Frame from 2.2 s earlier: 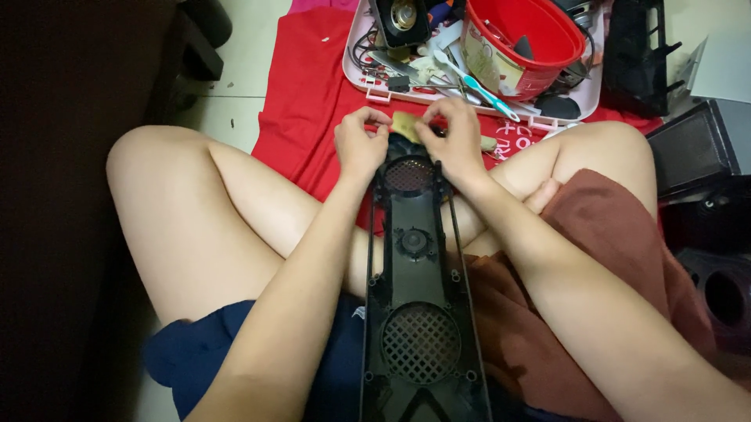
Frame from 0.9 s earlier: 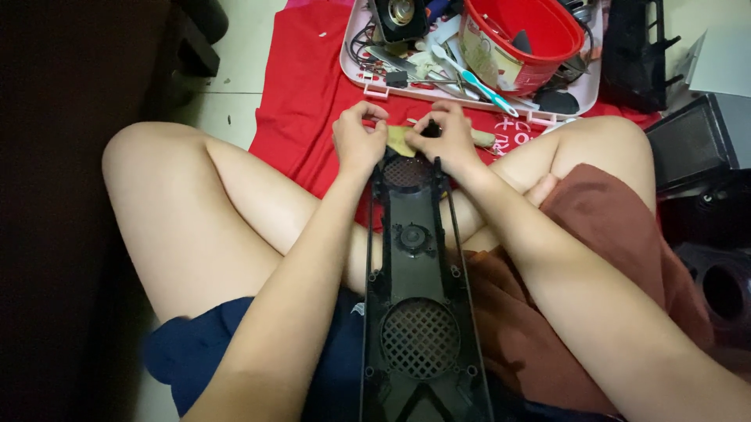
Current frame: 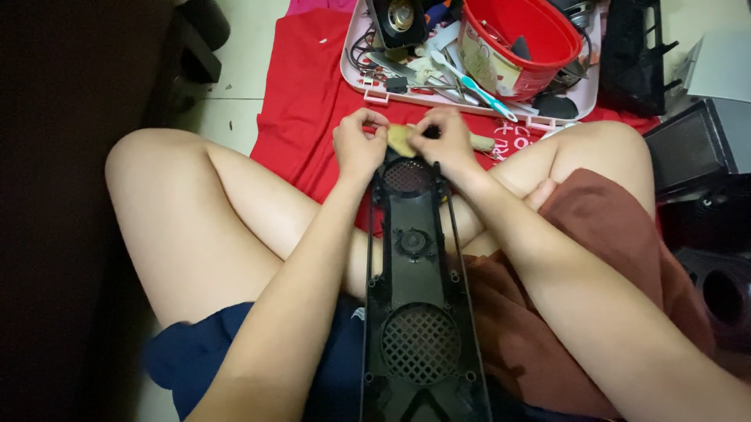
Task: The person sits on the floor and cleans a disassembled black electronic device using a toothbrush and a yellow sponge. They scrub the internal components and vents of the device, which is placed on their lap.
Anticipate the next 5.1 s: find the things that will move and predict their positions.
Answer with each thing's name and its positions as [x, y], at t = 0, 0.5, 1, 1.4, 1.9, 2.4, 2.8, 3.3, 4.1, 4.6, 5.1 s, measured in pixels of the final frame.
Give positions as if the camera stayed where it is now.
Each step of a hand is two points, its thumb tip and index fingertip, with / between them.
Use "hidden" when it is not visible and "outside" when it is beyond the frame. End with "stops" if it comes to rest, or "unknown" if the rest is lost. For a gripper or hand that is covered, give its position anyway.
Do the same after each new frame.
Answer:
yellow sponge: [400, 141] [410, 129] [401, 143] [409, 129] [400, 142] [405, 134] [400, 136] [403, 132] [398, 141] [407, 129] [403, 136]
right hand: [412, 138]/[418, 133] [421, 127]/[427, 125] [416, 140]/[417, 139] [422, 125]/[426, 125] [413, 142]/[417, 139] [418, 137]/[423, 134] [411, 137]/[418, 134] [416, 135]/[421, 130] [413, 143]/[416, 139] [418, 131]/[425, 128] [417, 139]/[419, 135]

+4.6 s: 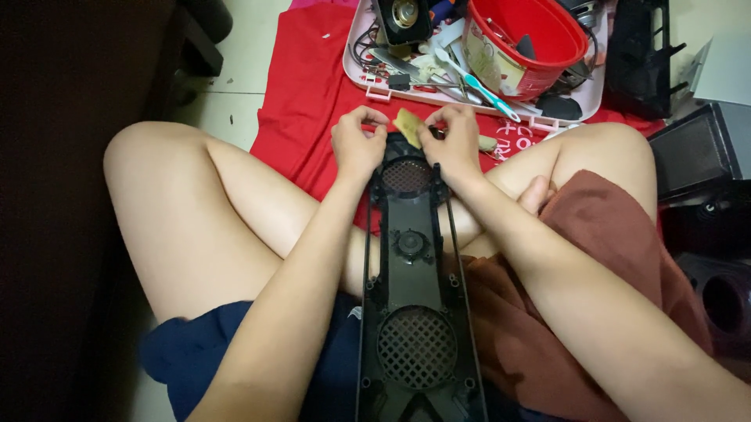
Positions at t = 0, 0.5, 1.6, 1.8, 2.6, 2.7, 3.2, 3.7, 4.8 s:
right hand: [420, 129]/[427, 126] [418, 137]/[421, 134] [418, 139]/[423, 137] [417, 142]/[421, 139] [419, 140]/[424, 138] [423, 132]/[430, 129] [415, 141]/[421, 141] [421, 134]/[429, 134] [418, 136]/[423, 136]

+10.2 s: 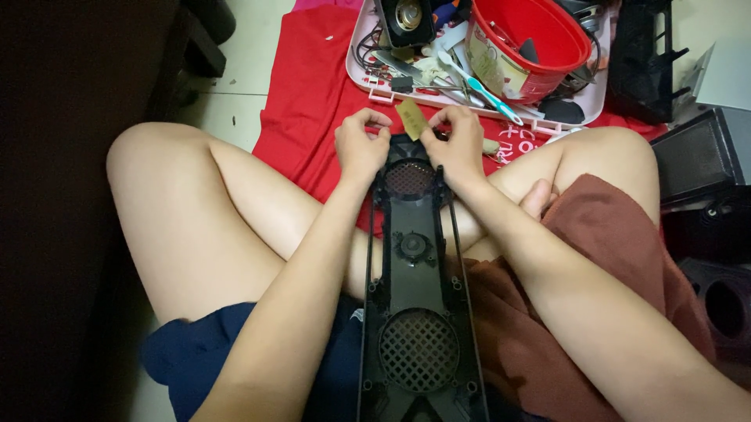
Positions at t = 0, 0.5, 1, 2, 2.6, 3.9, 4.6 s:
black plastic speaker panel: [417, 286] [414, 283] [413, 285] [415, 285] [418, 283] [400, 241] [425, 263]
yellow sponge: [412, 118] [466, 130] [456, 129] [444, 156] [450, 144] [478, 115] [472, 119]
left hand: [384, 133]/[389, 126] [383, 132]/[389, 124] [384, 131]/[389, 124] [384, 133]/[389, 126] [384, 131]/[386, 125] [411, 102]/[419, 137] [369, 168]/[392, 188]
right hand: [426, 131]/[432, 127] [482, 132]/[488, 128] [475, 128]/[474, 131] [459, 154]/[460, 154] [468, 144]/[468, 146] [492, 114]/[491, 122] [485, 131]/[492, 128]

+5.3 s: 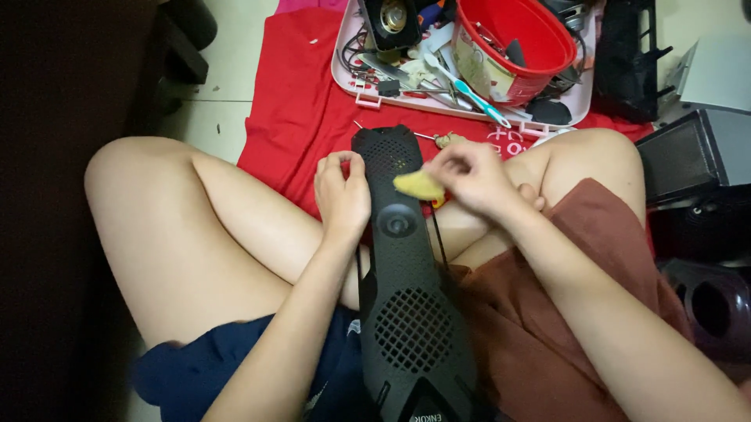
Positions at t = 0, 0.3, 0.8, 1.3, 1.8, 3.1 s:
yellow sponge: [418, 185] [419, 190] [412, 192] [365, 162] [385, 166] [379, 155]
left hand: [355, 158]/[357, 159] [396, 164]/[397, 136] [416, 196]/[408, 167] [364, 163]/[358, 157] [378, 171]/[375, 156] [372, 164]/[366, 156]

